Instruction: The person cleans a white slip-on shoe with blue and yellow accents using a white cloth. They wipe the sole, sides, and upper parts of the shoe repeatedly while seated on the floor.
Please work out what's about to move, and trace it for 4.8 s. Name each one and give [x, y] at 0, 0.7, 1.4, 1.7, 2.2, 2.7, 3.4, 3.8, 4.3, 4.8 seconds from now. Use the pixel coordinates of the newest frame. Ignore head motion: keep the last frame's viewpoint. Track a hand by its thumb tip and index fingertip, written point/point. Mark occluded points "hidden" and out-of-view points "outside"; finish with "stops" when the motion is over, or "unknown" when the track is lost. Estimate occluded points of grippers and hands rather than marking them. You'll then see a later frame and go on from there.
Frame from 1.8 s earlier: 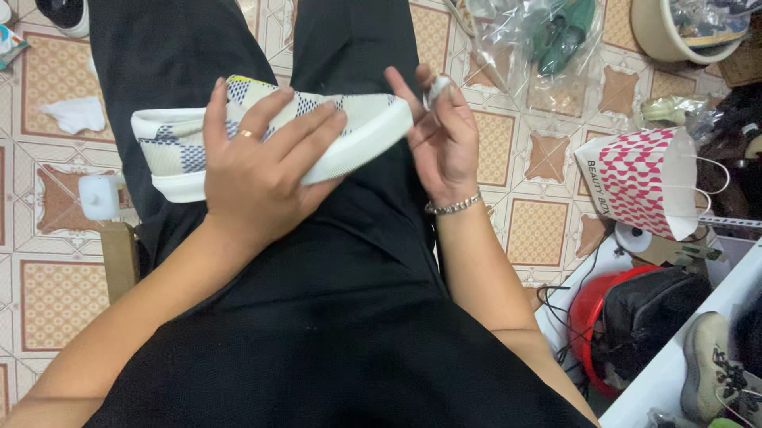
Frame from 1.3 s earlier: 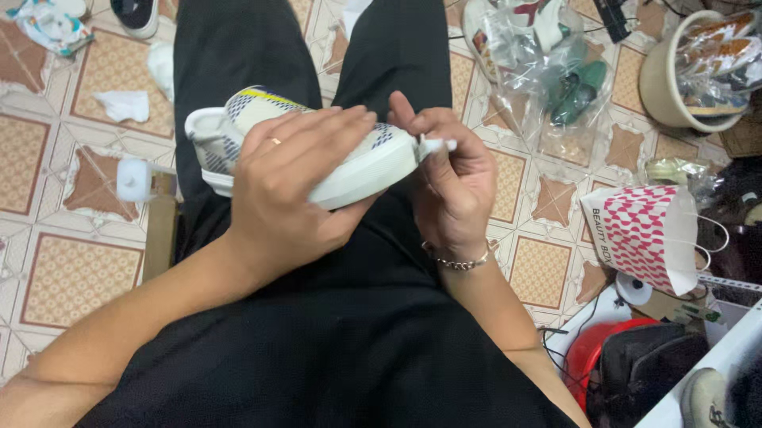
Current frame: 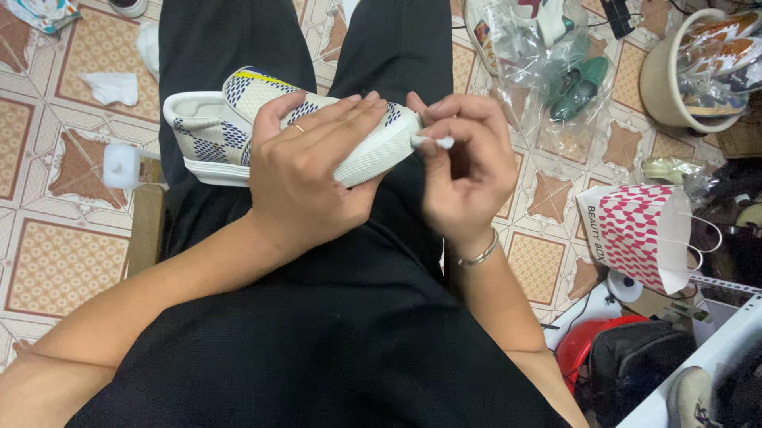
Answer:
white checkered slip-on shoe with blue and yellow stripes: [286, 131] [363, 120] [349, 120] [349, 121] [352, 126] [357, 132] [348, 124] [350, 129] [338, 131] [319, 146]
small soiled white cotton wad: [431, 141] [477, 144] [407, 174] [402, 183] [427, 164] [438, 156] [396, 184] [420, 170] [406, 171] [445, 142]
left hand: [386, 159]/[385, 108] [402, 174]/[391, 126] [387, 169]/[375, 132] [393, 174]/[377, 140] [394, 177]/[383, 147] [395, 191]/[387, 158] [391, 176]/[380, 148] [383, 181]/[371, 150] [378, 177]/[356, 151] [333, 219]/[339, 150]
right hand: [417, 127]/[421, 125] [462, 137]/[459, 143] [404, 159]/[408, 158] [397, 167]/[394, 167] [415, 155]/[421, 152] [423, 150]/[425, 147] [393, 181]/[395, 179] [405, 157]/[408, 156] [392, 159]/[396, 157] [454, 145]/[439, 138]

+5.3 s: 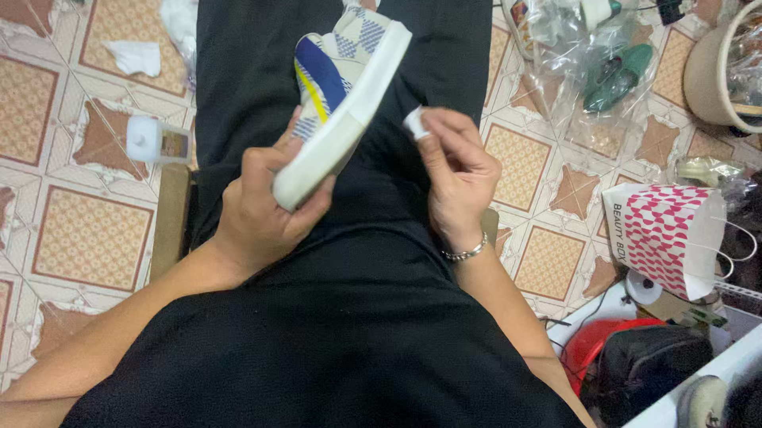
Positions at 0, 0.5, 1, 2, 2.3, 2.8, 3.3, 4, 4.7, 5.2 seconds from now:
white checkered slip-on shoe with blue and yellow stripes: [339, 101] [342, 111] [335, 110] [338, 114] stops
small soiled white cotton wad: [416, 122] [370, 144] [371, 151] [375, 150] [375, 145] [372, 149] hidden hidden [364, 161] [371, 155]
left hand: [330, 179]/[288, 152] [346, 195]/[316, 133] [343, 203]/[320, 136] [348, 198]/[316, 138] [350, 196]/[319, 138] [347, 203]/[327, 142] [350, 204]/[327, 139] [354, 199]/[338, 139] stops
right hand: [419, 133]/[423, 114] [374, 146]/[380, 136] [380, 147]/[382, 150] [385, 141]/[386, 147] [379, 139]/[383, 144] [378, 138]/[381, 144] [379, 150]/[380, 154] [383, 143]/[385, 151] [372, 157]/[379, 160] [377, 149]/[381, 152]

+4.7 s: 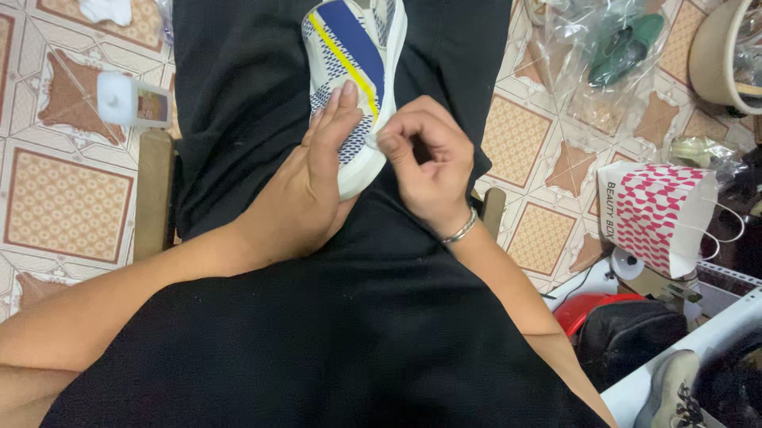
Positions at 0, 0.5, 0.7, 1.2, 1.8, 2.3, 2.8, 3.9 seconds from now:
small soiled white cotton wad: [374, 140] [381, 134] [391, 127] [389, 121] [396, 122] [372, 150] [387, 153] [405, 148]
left hand: [363, 180]/[350, 113] [362, 181]/[348, 118] [363, 184]/[348, 121] [362, 184]/[343, 111] [360, 176]/[340, 103] [365, 171]/[331, 92] [373, 168]/[351, 97] [390, 164]/[369, 83]
right hand: [383, 136]/[389, 140] [388, 128]/[391, 131] [393, 117]/[397, 122] [395, 114]/[399, 119] [402, 116]/[406, 117] [381, 148]/[384, 148] [390, 141]/[392, 142] [410, 133]/[411, 140]

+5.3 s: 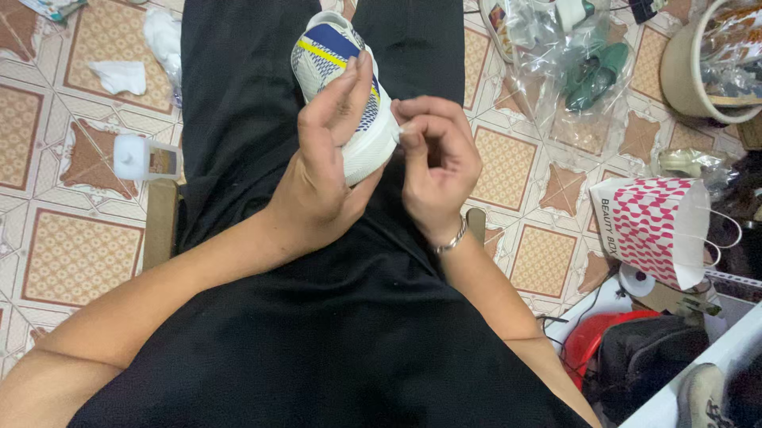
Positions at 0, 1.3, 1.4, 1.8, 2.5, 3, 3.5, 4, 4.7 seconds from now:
white checkered slip-on shoe with blue and yellow stripes: [346, 93] [368, 61] [365, 64] [369, 65] [378, 93] [360, 108] [356, 104] [384, 112] [380, 121]
small soiled white cotton wad: [398, 134] [448, 102] [426, 115] [462, 111] [530, 99] [509, 100] [470, 118] [500, 105] [506, 103]
left hand: [388, 151]/[344, 82] [450, 98]/outside [459, 113]/[459, 7] [460, 104]/[483, 12] [471, 134]/[501, 61] [470, 127]/[487, 70] [469, 127]/[495, 74] [378, 145]/[361, 56] [355, 151]/[332, 109]
right hand: [406, 124]/[404, 125] [458, 92]/[461, 94] [449, 102]/[456, 102] [476, 91]/[473, 98] [543, 106]/[537, 104] [520, 94]/[513, 97] [476, 112]/[480, 115] [505, 95]/[506, 98] [517, 89]/[512, 96]

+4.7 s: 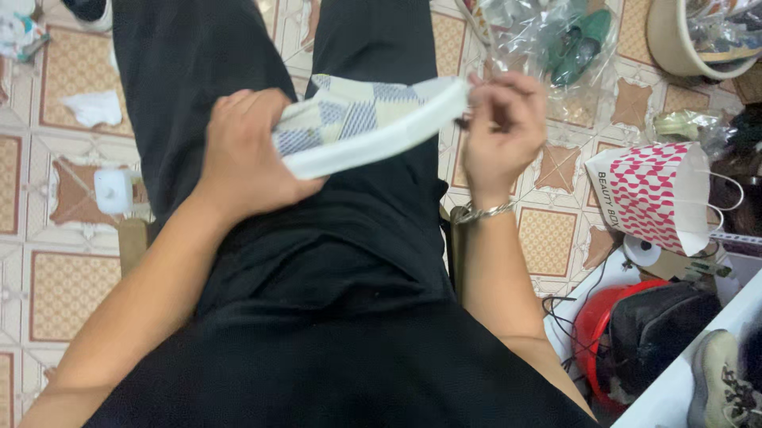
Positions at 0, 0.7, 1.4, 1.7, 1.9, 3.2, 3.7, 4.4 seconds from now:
white checkered slip-on shoe with blue and yellow stripes: [355, 124] [277, 171] [279, 198] [288, 204] [302, 211] [330, 264] stops
small soiled white cotton wad: [469, 97] [507, 24] hidden hidden hidden hidden hidden hidden
large white cotton wool clump: hidden hidden hidden hidden hidden [140, 126] [45, 57] [124, 76]
left hand: [321, 165]/[289, 128] [231, 200]/[222, 193] [272, 241]/[258, 207] [318, 205]/[312, 209] [319, 210]/[306, 232] [186, 143]/[126, 145] [149, 114]/[31, 43] [211, 110]/[138, 47]
right hand: [478, 83]/[474, 90] [515, 29]/[509, 29] [422, 50]/[424, 45] [416, 57]/[420, 48] [418, 59]/[420, 54] [394, 51]/[391, 49] [157, 85]/[168, 67] [193, 126]/[209, 127]

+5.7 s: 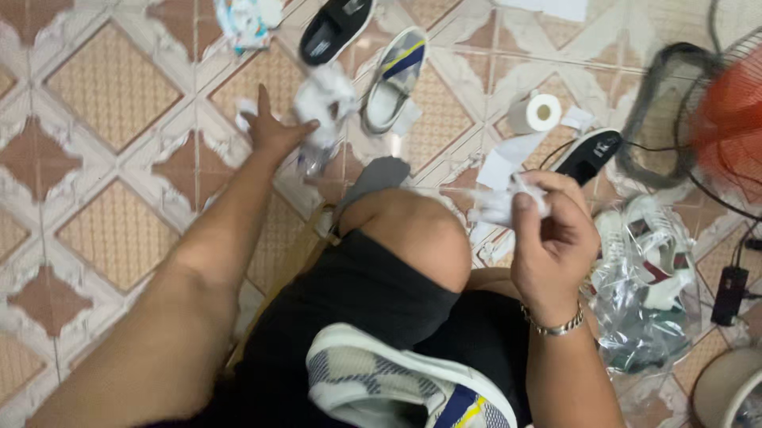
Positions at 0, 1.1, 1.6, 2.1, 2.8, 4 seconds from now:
large white cotton wool clump: [324, 101] hidden hidden hidden hidden [479, 167]
small clean white cotton wad: [514, 200] [500, 183] [527, 154] [516, 149] [498, 163] [683, 375]
white plastic bottle with blue and yellow label: hidden [439, 162] [464, 37] [485, 18] [404, 98] hidden
left hand: [314, 125]/[258, 86] [443, 181]/[419, 140] [495, 129]/[533, 122] [521, 159]/[548, 143] [399, 140]/[431, 122] [397, 289]/[400, 284]
right hand: [521, 196]/[520, 216] [491, 195]/[529, 154] [515, 169]/[547, 130] [506, 167]/[534, 129] [491, 177]/[508, 141] [685, 389]/[701, 370]

